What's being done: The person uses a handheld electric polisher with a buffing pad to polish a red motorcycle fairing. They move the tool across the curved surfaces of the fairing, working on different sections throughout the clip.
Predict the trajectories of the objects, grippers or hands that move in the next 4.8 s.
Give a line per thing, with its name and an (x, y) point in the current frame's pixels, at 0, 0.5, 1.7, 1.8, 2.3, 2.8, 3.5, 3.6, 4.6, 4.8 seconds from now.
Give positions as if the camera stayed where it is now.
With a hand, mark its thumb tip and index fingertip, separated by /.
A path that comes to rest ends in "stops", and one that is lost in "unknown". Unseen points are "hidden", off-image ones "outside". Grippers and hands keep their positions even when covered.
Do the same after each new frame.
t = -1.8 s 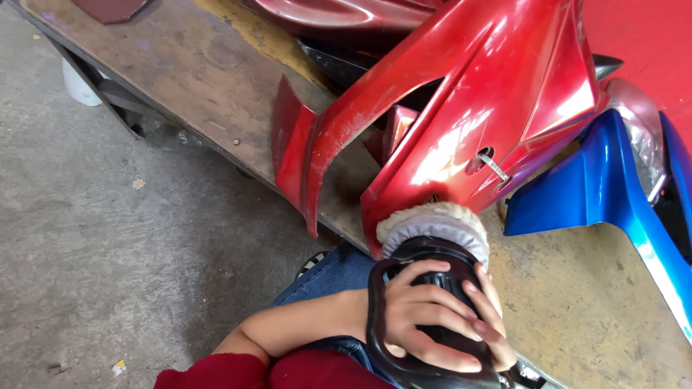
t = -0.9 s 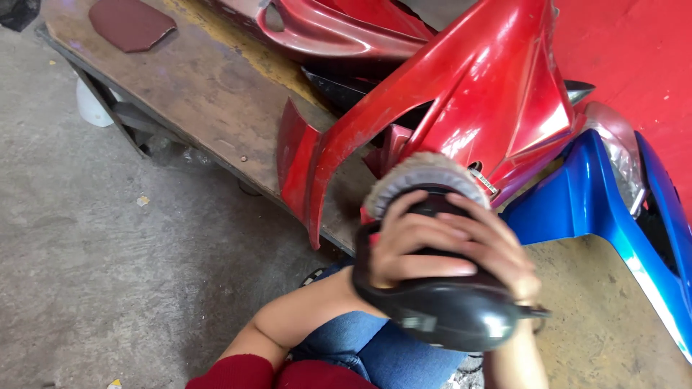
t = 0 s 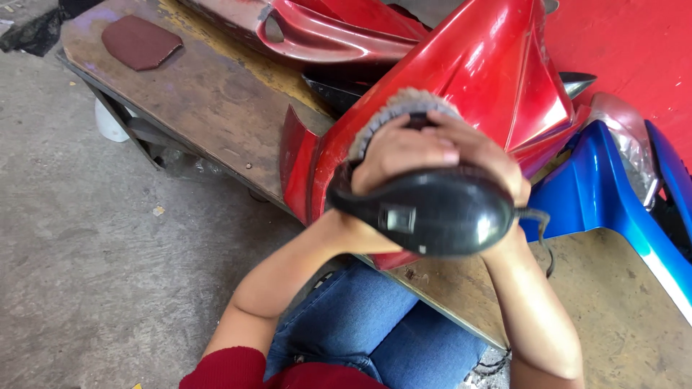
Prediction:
black electric polisher with wool pad: (422, 184) (444, 123) (364, 86) (341, 77) (282, 101) (276, 118) (229, 103) (219, 124) (238, 177) (269, 125)
left hand: (462, 221)/(449, 159) (459, 176)/(474, 86) (392, 151)/(355, 24) (371, 138)/(332, 22) (323, 145)/(264, 55) (317, 165)/(277, 95) (255, 141)/(234, 91) (240, 151)/(203, 89) (279, 218)/(200, 154) (311, 161)/(243, 92)
right hand: (432, 169)/(437, 145) (439, 119)/(457, 85) (350, 123)/(399, 17) (332, 126)/(370, 21) (266, 138)/(282, 46) (245, 148)/(248, 60) (207, 136)/(168, 44) (206, 156)/(162, 76) (235, 218)/(196, 145) (249, 181)/(234, 84)

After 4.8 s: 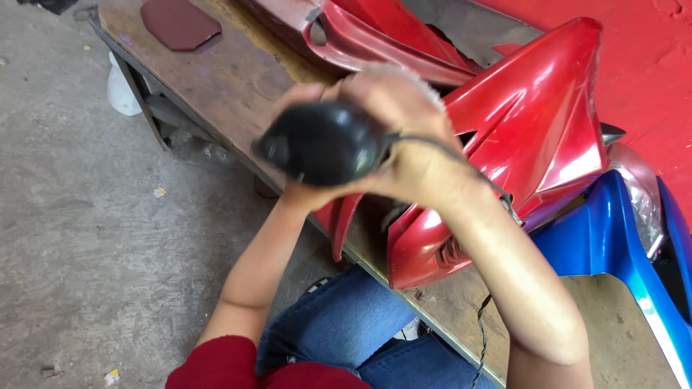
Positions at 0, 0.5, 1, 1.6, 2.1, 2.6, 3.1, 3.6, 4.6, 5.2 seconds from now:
black electric polisher with wool pad: (346, 140) (419, 87) (510, 76) (605, 39) (667, 57) (689, 20) outside outside outside outside
left hand: (371, 178)/(317, 103) (445, 135)/(408, 30) (525, 134)/(521, 4) (618, 110)/outside outside (690, 101)/outside (689, 70)/outside outside outside outside
right hand: (324, 194)/(338, 102) (403, 121)/(454, 35) (473, 121)/(559, 24) (538, 80)/outside (577, 93)/outside (613, 63)/outside (647, 37)/outside (688, 58)/outside outside (681, 98)/outside

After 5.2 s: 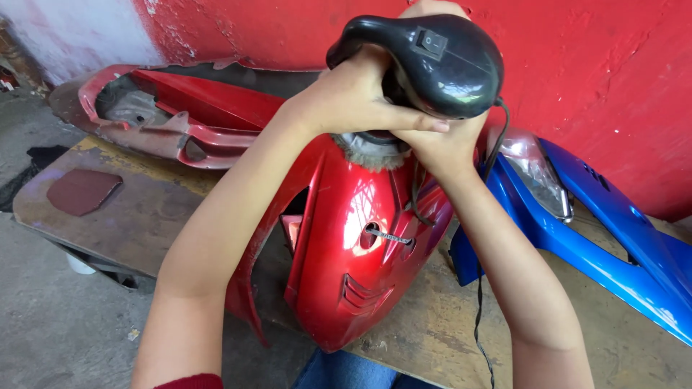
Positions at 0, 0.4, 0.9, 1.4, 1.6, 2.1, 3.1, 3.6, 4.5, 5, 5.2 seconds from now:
black electric polisher with wool pad: (422, 81) (453, 106) (479, 147) (433, 159) (386, 150) (419, 183) (390, 208) (349, 218) (355, 252) (353, 261) (315, 265)
left hand: (437, 136)/(435, 68) (461, 160)/(458, 93) (483, 205)/(479, 129) (428, 216)/(428, 139) (384, 214)/(381, 147) (423, 243)/(415, 179) (390, 261)/(389, 187) (360, 263)/(352, 194) (361, 303)/(359, 234) (355, 317)/(356, 252) (331, 310)/(322, 251)
right hand: (390, 115)/(439, 62) (417, 135)/(456, 90) (440, 172)/(480, 134) (400, 185)/(429, 144) (360, 180)/(379, 145) (394, 214)/(420, 167) (361, 235)/(364, 203) (339, 236)/(338, 209) (357, 258)/(359, 218) (348, 254)/(339, 223) (318, 248)/(324, 227)

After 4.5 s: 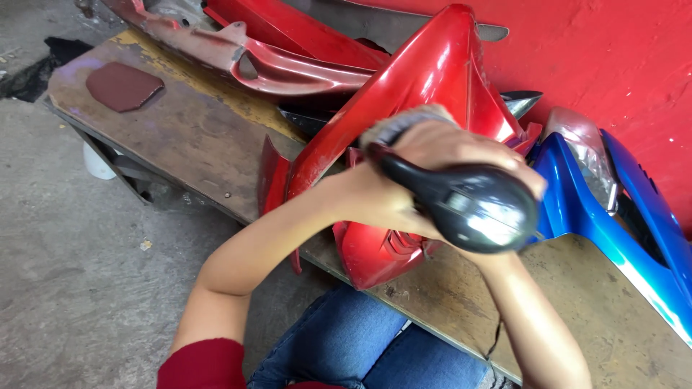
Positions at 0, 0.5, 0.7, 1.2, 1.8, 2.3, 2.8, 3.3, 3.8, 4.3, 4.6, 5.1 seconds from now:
black electric polisher with wool pad: (454, 189) (445, 199) (414, 193) (383, 209) (371, 223) (345, 236) (336, 266) (325, 278) (334, 280) (360, 289) (403, 299) (407, 308)
left hand: (456, 238)/(490, 162) (446, 251)/(485, 180) (423, 240)/(450, 173) (407, 243)/(421, 197) (393, 255)/(392, 204) (366, 257)/(367, 229) (343, 281)/(352, 276) (327, 297)/(334, 302) (351, 299)/(358, 305) (381, 312)/(391, 321) (415, 327)/(436, 335) (419, 343)/(445, 347)
right hand: (441, 200)/(455, 158) (424, 196)/(424, 162) (411, 179)/(425, 157) (393, 195)/(415, 182) (385, 204)/(400, 193) (360, 227)/(370, 208) (352, 266)/(351, 250) (355, 284)/(360, 280) (366, 288)/(380, 281) (411, 321)/(403, 297) (474, 321)/(456, 288) (472, 327)/(448, 295)

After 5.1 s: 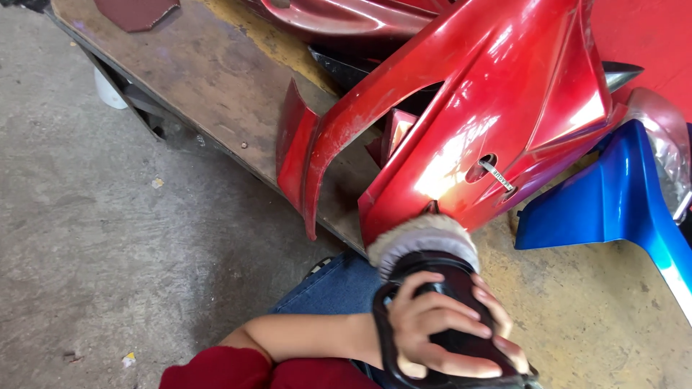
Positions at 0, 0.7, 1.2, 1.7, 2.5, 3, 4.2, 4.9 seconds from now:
black electric polisher with wool pad: (438, 308) (441, 313) (443, 320) (443, 323) (457, 315) (490, 308) (502, 292) (560, 290)
left hand: (458, 359)/(492, 373) (466, 366)/(499, 377) (472, 365)/(500, 378) (468, 374)/(496, 379) (499, 364)/(526, 384) (550, 344)/(592, 380) (555, 343)/(594, 380) (587, 359)/(627, 372)
right hand: (504, 336)/(481, 297) (504, 341)/(483, 304) (496, 344)/(483, 310) (496, 348)/(475, 314) (503, 368)/(504, 357) (542, 353)/(523, 314) (552, 358)/(540, 319) unknown

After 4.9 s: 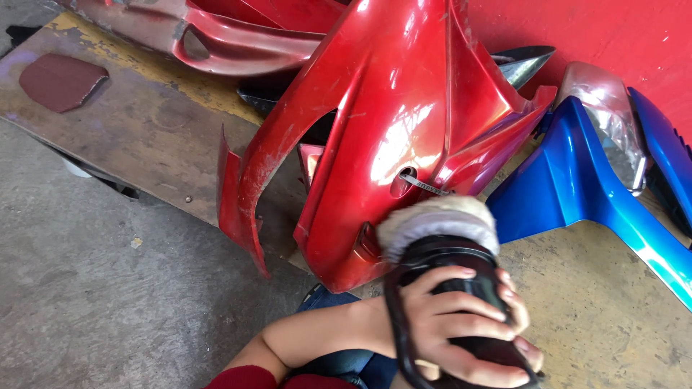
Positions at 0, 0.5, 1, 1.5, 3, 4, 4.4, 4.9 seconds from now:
black electric polisher with wool pad: (452, 297) (442, 294) (444, 297) (471, 299) (384, 340) (316, 355) (327, 350) (316, 340)
left hand: (479, 368)/(516, 377) (483, 327)/(520, 365) (518, 334)/(552, 357) (523, 331)/(550, 344) (411, 372)/outside outside outside outside

